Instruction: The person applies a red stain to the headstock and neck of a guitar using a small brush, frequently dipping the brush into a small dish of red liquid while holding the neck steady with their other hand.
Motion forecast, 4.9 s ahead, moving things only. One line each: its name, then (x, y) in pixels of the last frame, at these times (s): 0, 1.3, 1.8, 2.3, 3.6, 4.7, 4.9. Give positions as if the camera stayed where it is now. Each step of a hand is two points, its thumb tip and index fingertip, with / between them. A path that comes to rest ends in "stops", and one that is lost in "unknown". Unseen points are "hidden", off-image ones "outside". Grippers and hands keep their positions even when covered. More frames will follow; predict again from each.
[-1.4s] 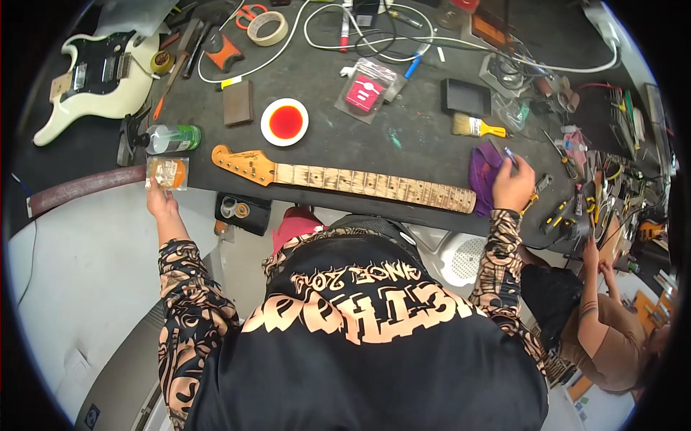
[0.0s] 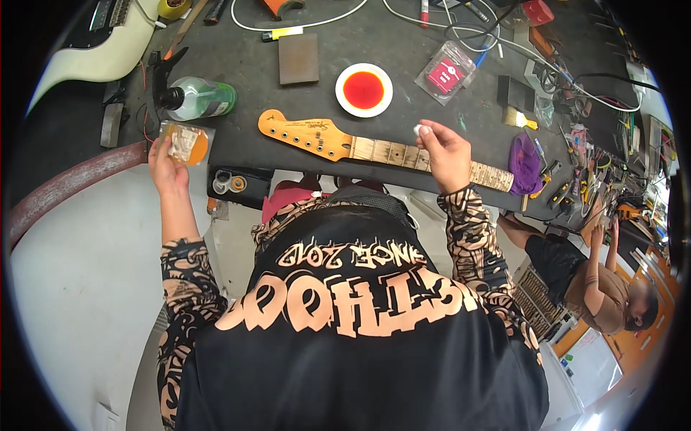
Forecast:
small white cotton wad: (419, 130) (390, 103) (385, 100) (420, 102) (362, 151) (368, 157) (359, 156)
clear packet of orange powder: (187, 143) (191, 123) (193, 118) (192, 125) (188, 118) stops
left hand: (167, 138)/(159, 137) (171, 110)/(156, 114) (172, 108)/(158, 112) (170, 112)/(157, 113) (171, 105)/(153, 110) stops
right hand: (420, 130)/(419, 123) (397, 106)/(395, 98) (390, 104)/(386, 99) (427, 102)/(415, 93) (367, 160)/(365, 150) (371, 169)/(370, 157) (362, 170)/(360, 156)

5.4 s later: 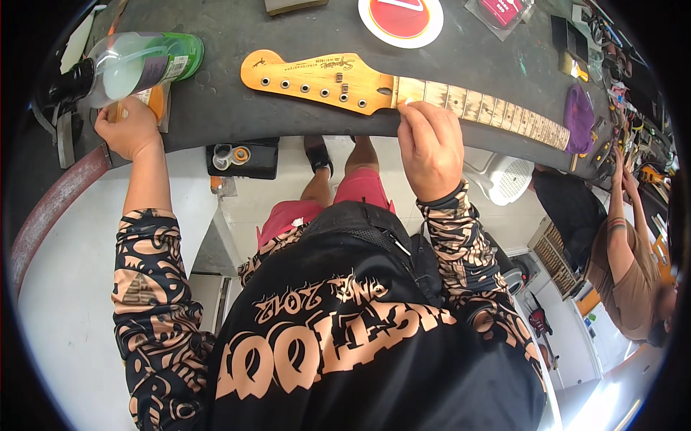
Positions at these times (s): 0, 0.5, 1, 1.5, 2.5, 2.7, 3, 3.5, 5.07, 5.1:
small white cotton wad: (403, 105) (399, 104) (402, 86) (397, 75) (426, 28) (417, 33) (419, 33) (434, 83) (401, 81) (400, 80)
right hand: (406, 122)/(403, 105) (402, 116)/(403, 100) (406, 100)/(407, 88) (405, 84)/(405, 73) (432, 32)/(433, 26) (421, 36)/(426, 35) (423, 35)/(430, 39) (440, 88)/(442, 85) (408, 88)/(412, 82) (400, 88)/(404, 82)

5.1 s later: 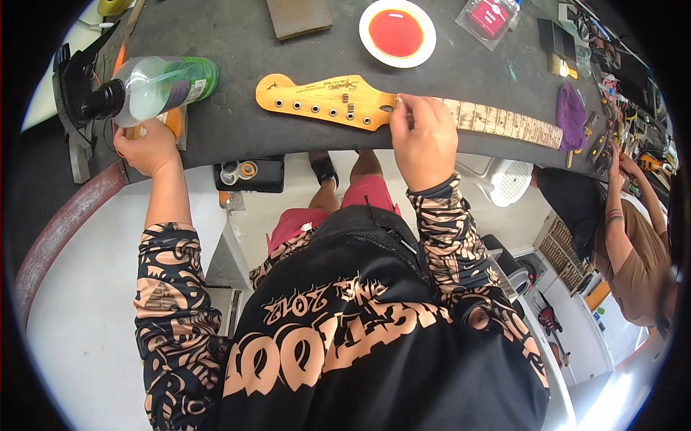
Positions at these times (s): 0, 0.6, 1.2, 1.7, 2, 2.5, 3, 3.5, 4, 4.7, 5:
small white cotton wad: (399, 97) (405, 115) (401, 118) (399, 123) (414, 101) (415, 97) (416, 105) (393, 98) (466, 65) (417, 51) (423, 38)
right hand: (400, 104)/(404, 99) (405, 122)/(409, 118) (403, 126)/(406, 118) (403, 133)/(406, 124) (413, 108)/(418, 105) (415, 104)/(420, 101) (416, 114)/(420, 111) (399, 102)/(402, 99) (468, 67)/(468, 68) (429, 51)/(430, 50) (431, 39)/(435, 38)

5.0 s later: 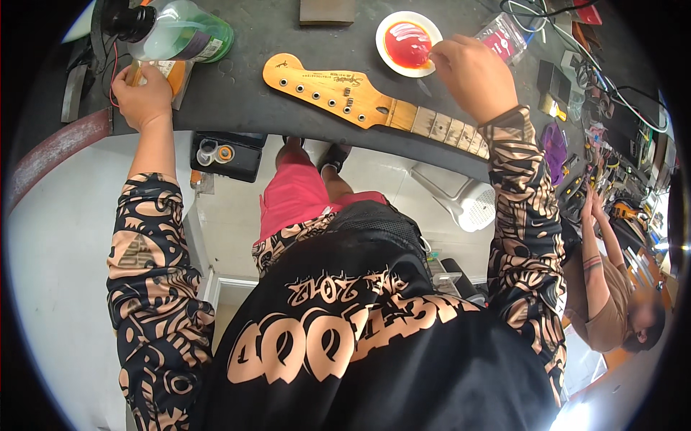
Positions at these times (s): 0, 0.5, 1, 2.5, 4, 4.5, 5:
small white cotton wad: (431, 55) (430, 117) (426, 128) (418, 105) (417, 115) (420, 108) (410, 125)
clear packet of orange powder: (172, 77) (167, 84) (159, 81) stops
right hand: (438, 57)/(441, 57) (431, 121)/(435, 122) (423, 133)/(427, 133) (416, 112)/(422, 113) (417, 122)/(421, 123) (419, 117)/(423, 117) (411, 127)/(415, 131)

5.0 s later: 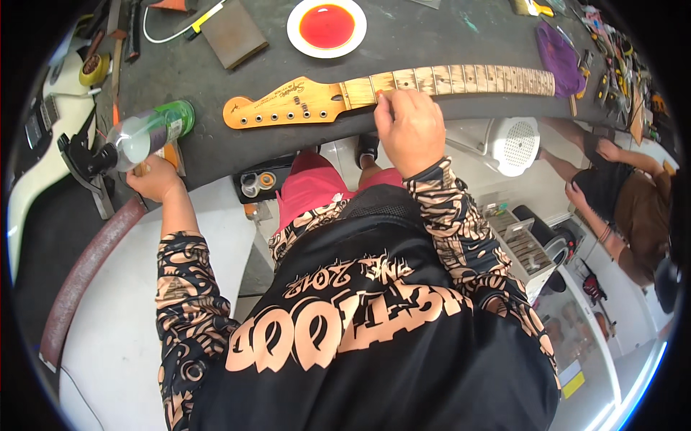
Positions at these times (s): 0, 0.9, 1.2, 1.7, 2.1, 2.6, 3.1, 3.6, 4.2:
small white cotton wad: (380, 95) (388, 75) (356, 79) (361, 84) (364, 87) (369, 92) (399, 88) (376, 96) (373, 86)
left hand: (144, 151)/(133, 164) (217, 171)/(204, 154) (284, 130)/(287, 84) (278, 125)/(285, 78) stops
right hand: (383, 96)/(388, 98) (387, 80)/(393, 84) (355, 84)/(363, 87) (349, 86)/(354, 89) (337, 91)/(343, 92) (366, 100)/(372, 101) (398, 96)/(402, 95) (375, 100)/(380, 100) (373, 93)/(378, 91)

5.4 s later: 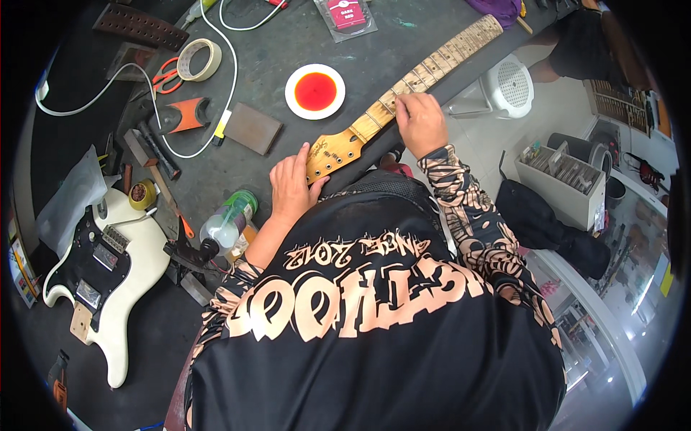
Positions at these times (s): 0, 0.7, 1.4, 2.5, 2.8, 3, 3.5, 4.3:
small white cotton wad: (397, 98) (383, 100) (384, 95) (396, 103) (389, 92) (385, 94) (385, 95) (396, 107)
right hand: (399, 101)/(401, 97) (389, 101)/(390, 98) (387, 98)/(387, 94) (399, 108)/(400, 104) (391, 97)/(393, 94) (388, 97)/(390, 94) (386, 99)/(388, 95) (397, 109)/(399, 106)

